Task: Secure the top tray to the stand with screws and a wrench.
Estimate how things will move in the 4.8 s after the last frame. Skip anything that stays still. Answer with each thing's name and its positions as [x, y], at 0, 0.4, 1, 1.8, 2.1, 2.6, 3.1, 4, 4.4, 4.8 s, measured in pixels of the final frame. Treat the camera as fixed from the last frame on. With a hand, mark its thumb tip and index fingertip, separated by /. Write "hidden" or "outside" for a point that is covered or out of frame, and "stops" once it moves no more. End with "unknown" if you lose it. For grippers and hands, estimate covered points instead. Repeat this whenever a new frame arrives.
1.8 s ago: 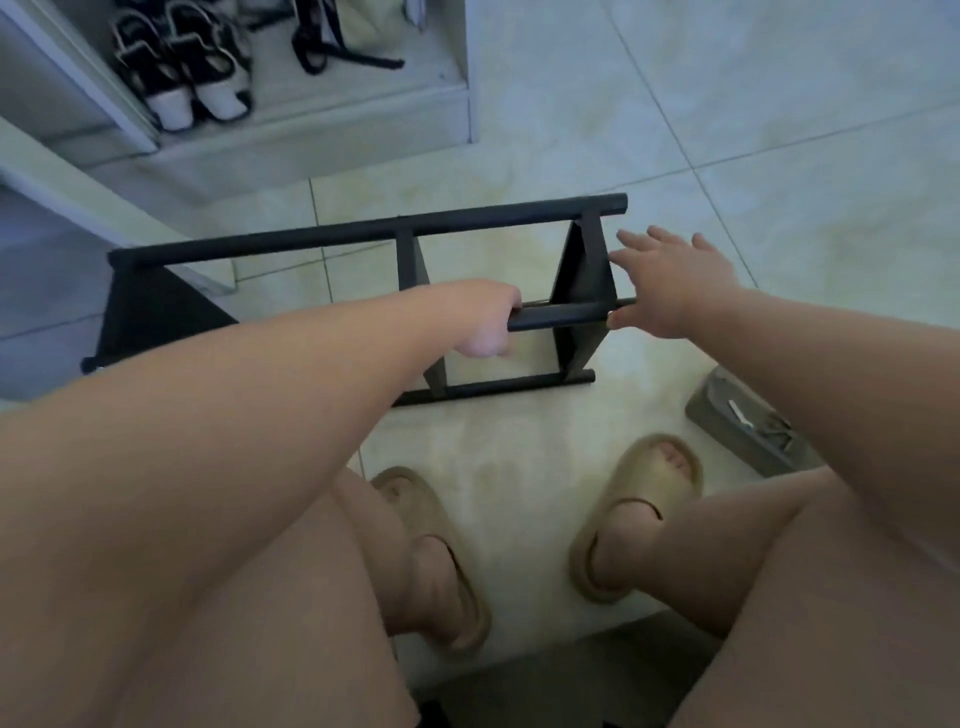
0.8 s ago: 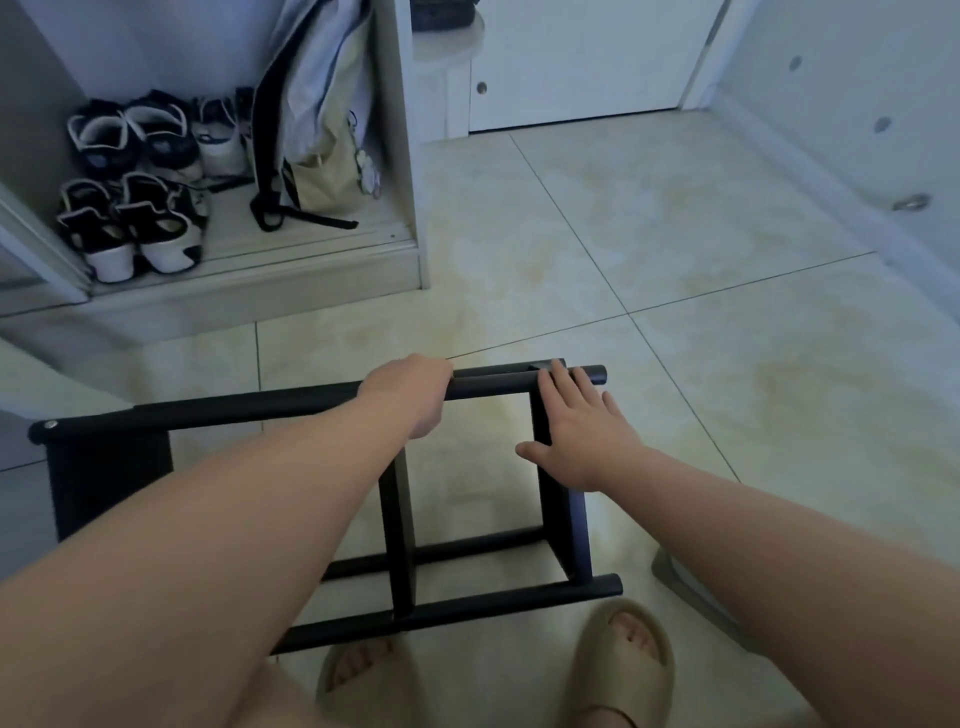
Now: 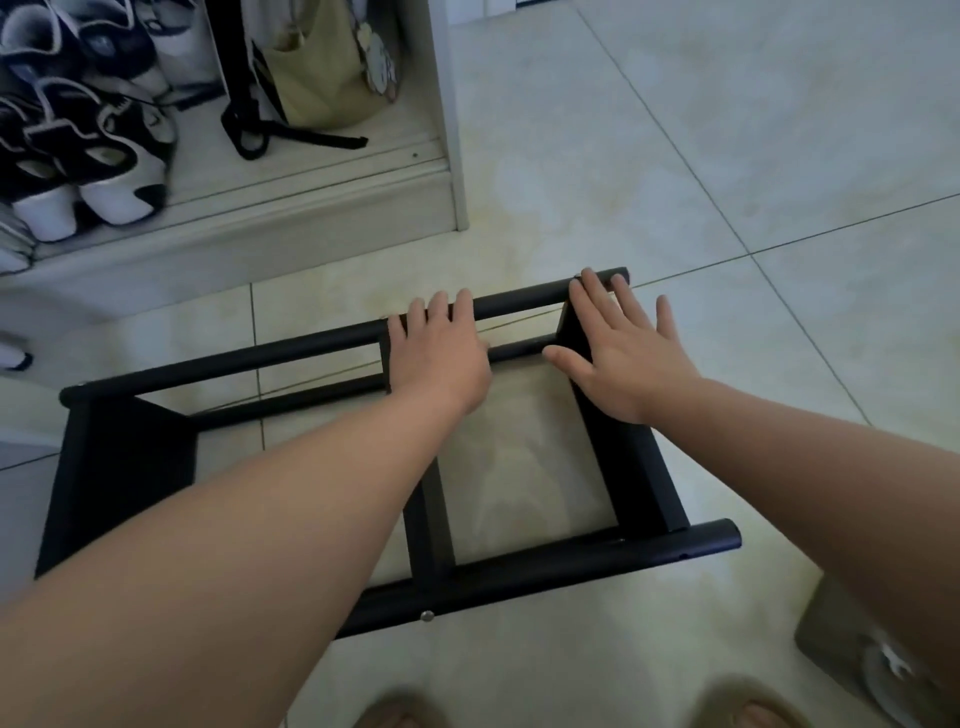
black three-tier tray stand: [413, 488] [410, 416] [410, 416] [410, 416] [410, 416] [410, 416] [410, 416] [400, 437] stops
long silver screw: hidden hidden hidden hidden outside outside [714, 544] [710, 572] [699, 575] [689, 566]
left hand: [476, 338]/[462, 298] [704, 441]/[683, 328] outside/[948, 606] [890, 636]/[839, 619] [871, 648]/[838, 613] [697, 665]/[651, 665] [630, 472]/[618, 500] [672, 494]/[646, 524] stops
right hand: [547, 343]/[576, 278] [915, 470]/[941, 323] outside [954, 676]/[959, 664] outside outside [724, 546]/[736, 557] [726, 597]/[732, 595] [715, 603]/[721, 601] [693, 584]/[702, 583]

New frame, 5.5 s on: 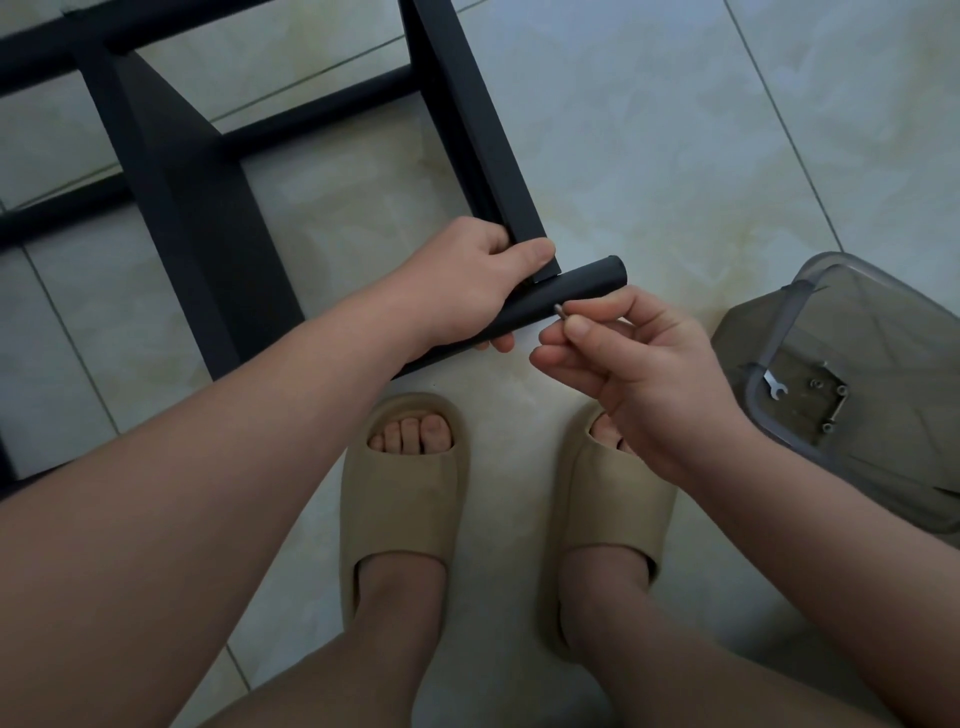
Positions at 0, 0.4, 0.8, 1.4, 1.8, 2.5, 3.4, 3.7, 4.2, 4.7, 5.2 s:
long silver screw: [561, 312] [559, 313] hidden hidden hidden [543, 314] [541, 315] [542, 315] [544, 312] [547, 322] [549, 320]
left hand: [551, 238]/[531, 290] [552, 237]/[529, 288] [553, 241]/[530, 291] [550, 245]/[534, 283] [550, 245]/[529, 289] [541, 251]/[527, 301] [542, 236]/[517, 299] [538, 237]/[515, 299] [536, 235]/[497, 290] [548, 244]/[509, 303] [535, 245]/[520, 289]
right hand: [574, 330]/[570, 321] [567, 333]/[570, 326] [563, 327]/[567, 322] [557, 315]/[574, 327] [558, 314]/[572, 330] [539, 322]/[559, 266] [538, 319]/[554, 294] [539, 321]/[560, 300] [541, 313]/[562, 295] [544, 331]/[565, 297] [540, 336]/[577, 303]

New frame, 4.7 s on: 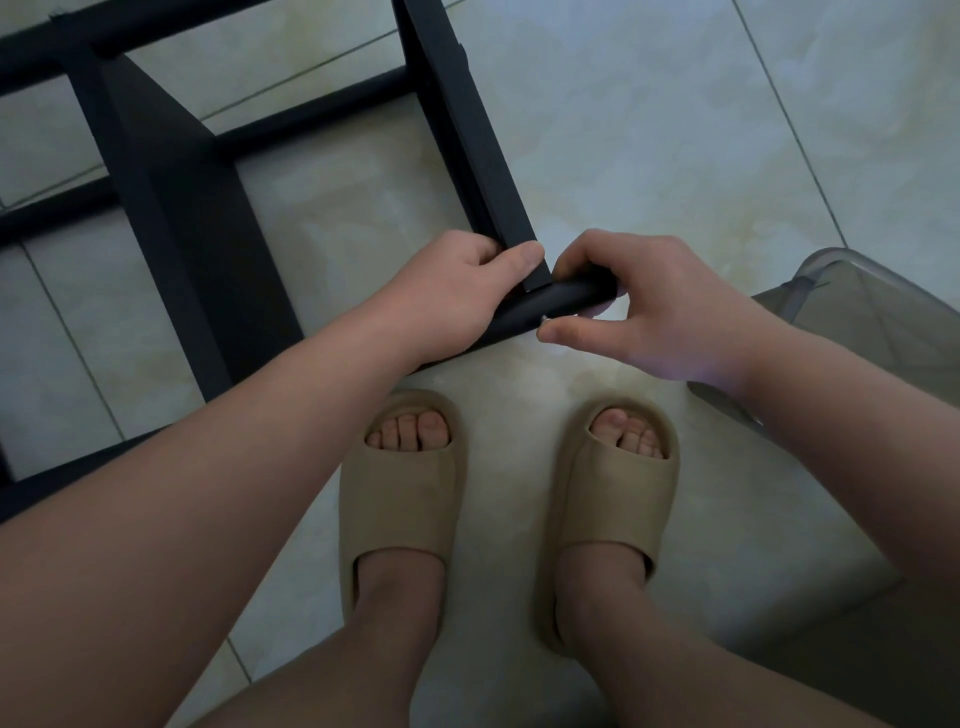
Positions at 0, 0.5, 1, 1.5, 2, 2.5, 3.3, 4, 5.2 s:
long silver screw: [543, 320] [545, 317] [548, 324] [544, 320] [545, 316] [543, 317] [544, 316] [546, 321] [562, 342]
left hand: [544, 240]/[505, 300] [531, 241]/[516, 286] [531, 236]/[509, 285] [531, 240]/[519, 292] [541, 234]/[511, 293] [529, 233]/[505, 291] [533, 240]/[523, 288] [536, 237]/[525, 295] [538, 272]/[524, 314]
right hand: [540, 328]/[561, 294] [536, 334]/[574, 300] [548, 333]/[556, 323] [537, 332]/[558, 322] [540, 324]/[563, 300] [542, 323]/[561, 279] [538, 324]/[568, 287] [550, 322]/[559, 315] [565, 353]/[583, 347]

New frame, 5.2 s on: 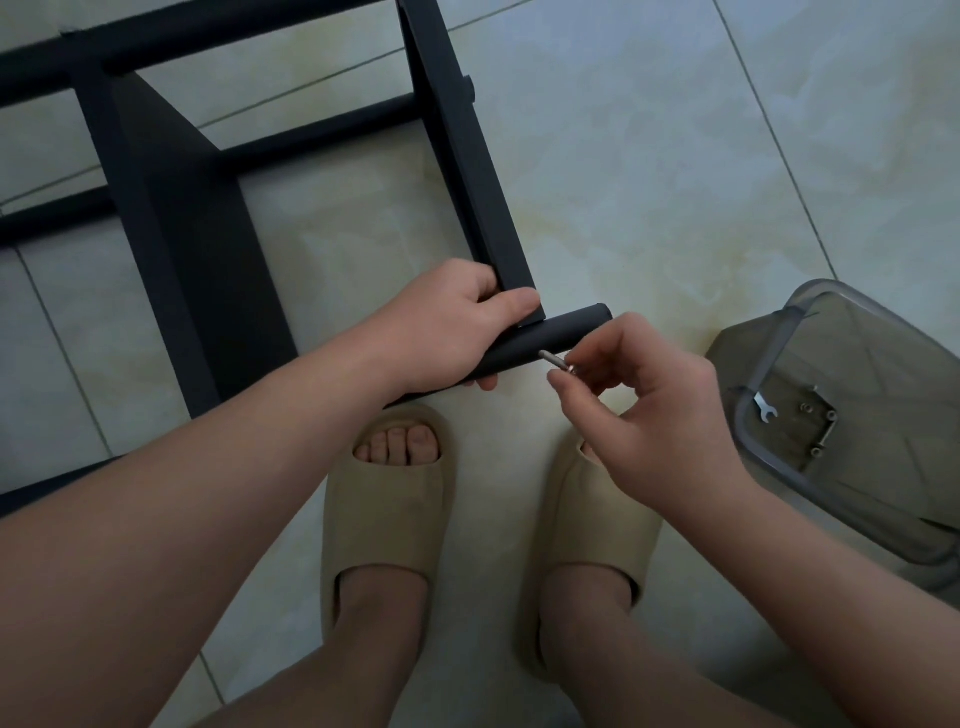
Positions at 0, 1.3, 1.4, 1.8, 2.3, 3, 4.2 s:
black three-tier tray stand: [186, 252] [186, 250] [187, 250] [187, 250] [186, 251] [184, 243] [165, 251]
long silver screw: [555, 362] [546, 359] [545, 359] [544, 358] [540, 353] [541, 352] [533, 351]
left hand: [533, 291]/[518, 331] [530, 290]/[521, 330] [530, 290]/[522, 330] [531, 289]/[517, 332] [531, 289]/[517, 332] [542, 282]/[528, 342] [520, 282]/[463, 345]
right hand: [558, 373]/[576, 368] [552, 374]/[563, 371] [552, 374]/[564, 373] [550, 371]/[558, 379] [547, 363]/[555, 369] [545, 356]/[562, 364] [551, 348]/[566, 274]

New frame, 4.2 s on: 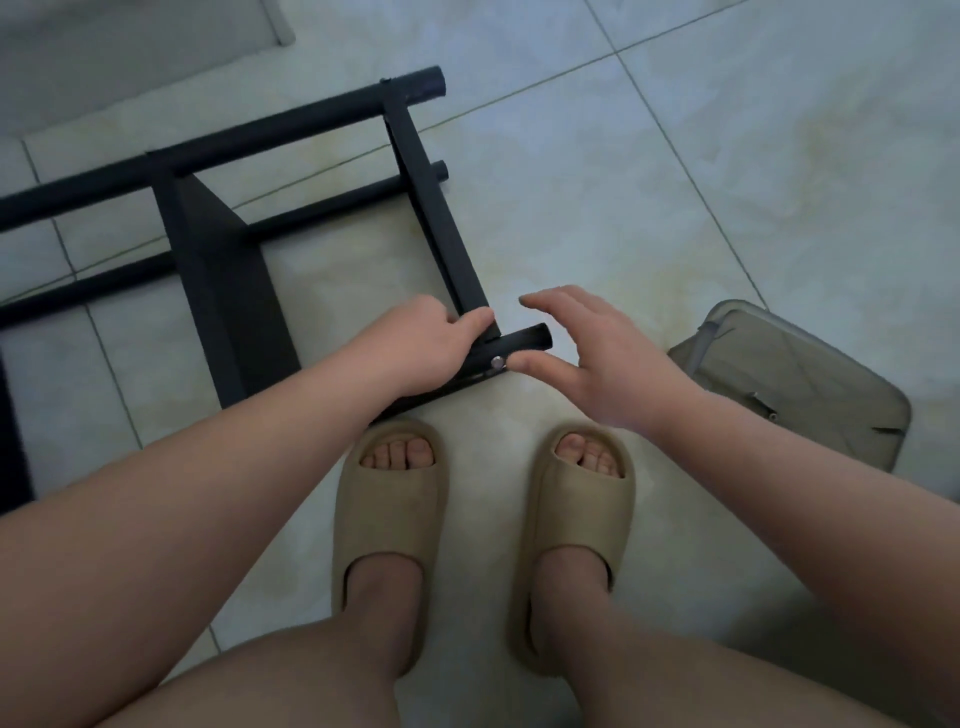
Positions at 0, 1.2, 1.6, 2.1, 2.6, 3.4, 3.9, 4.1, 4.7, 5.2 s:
black three-tier tray stand: [222, 297] [443, 222] [443, 222] [443, 222] [443, 222] [443, 222] [443, 222] [443, 222] [211, 274] [251, 273]
long silver screw: [497, 362] [497, 362] [497, 362] [497, 362] [497, 362] [497, 362] [497, 362] [497, 362] [494, 361] [505, 394]
small metal nut: hidden hidden hidden hidden hidden [846, 223] [423, 280] [367, 288] hidden hidden
left hand: [487, 309]/[446, 360] [693, 388]/[681, 392] [697, 388]/[681, 390] [701, 387]/[686, 388] [704, 387]/[687, 388] [652, 198]/[639, 276] [444, 213]/[507, 262] [349, 291]/[418, 270] [440, 309]/[447, 313] [483, 358]/[492, 354]
right hand: [509, 355]/[522, 302] [783, 420]/[767, 408] [760, 413]/[759, 412] [743, 425]/[751, 424] [735, 444]/[740, 428] [839, 247]/[848, 213] [522, 194]/[473, 153] [503, 282]/[491, 265] [490, 379]/[503, 334] [495, 410]/[523, 355]

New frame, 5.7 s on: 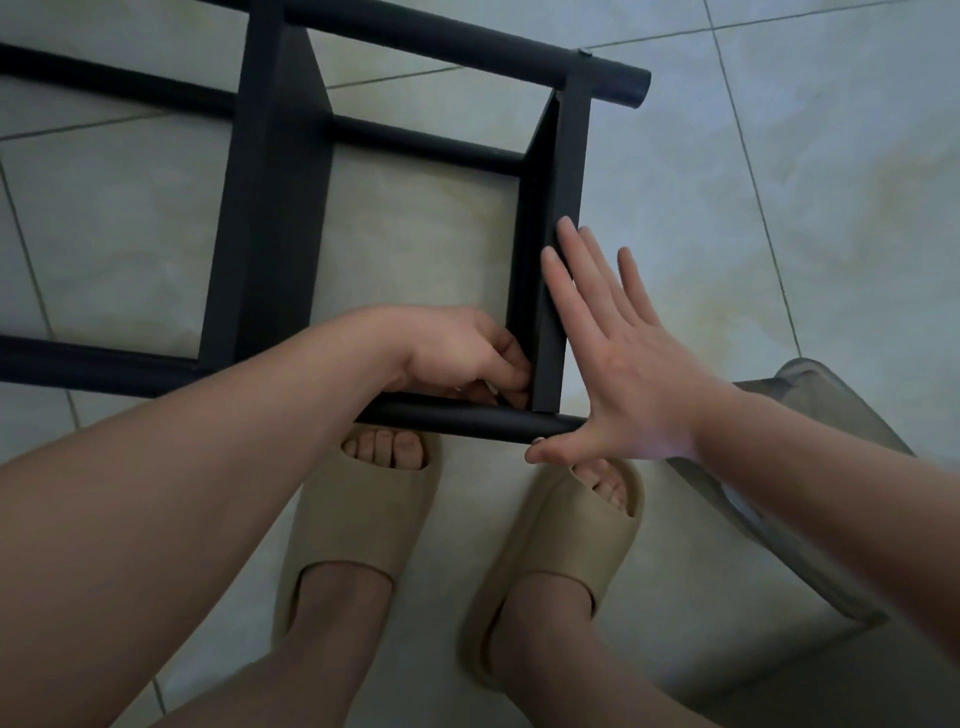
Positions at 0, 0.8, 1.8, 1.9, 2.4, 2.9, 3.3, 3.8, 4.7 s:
left hand: [517, 387]/[525, 393] [512, 354]/[524, 350] [515, 372]/[530, 370] [515, 369]/[533, 369] [519, 380]/[533, 377] [519, 393]/[533, 394] [519, 395]/[531, 401] [516, 393]/[532, 395] [516, 391]/[531, 393]

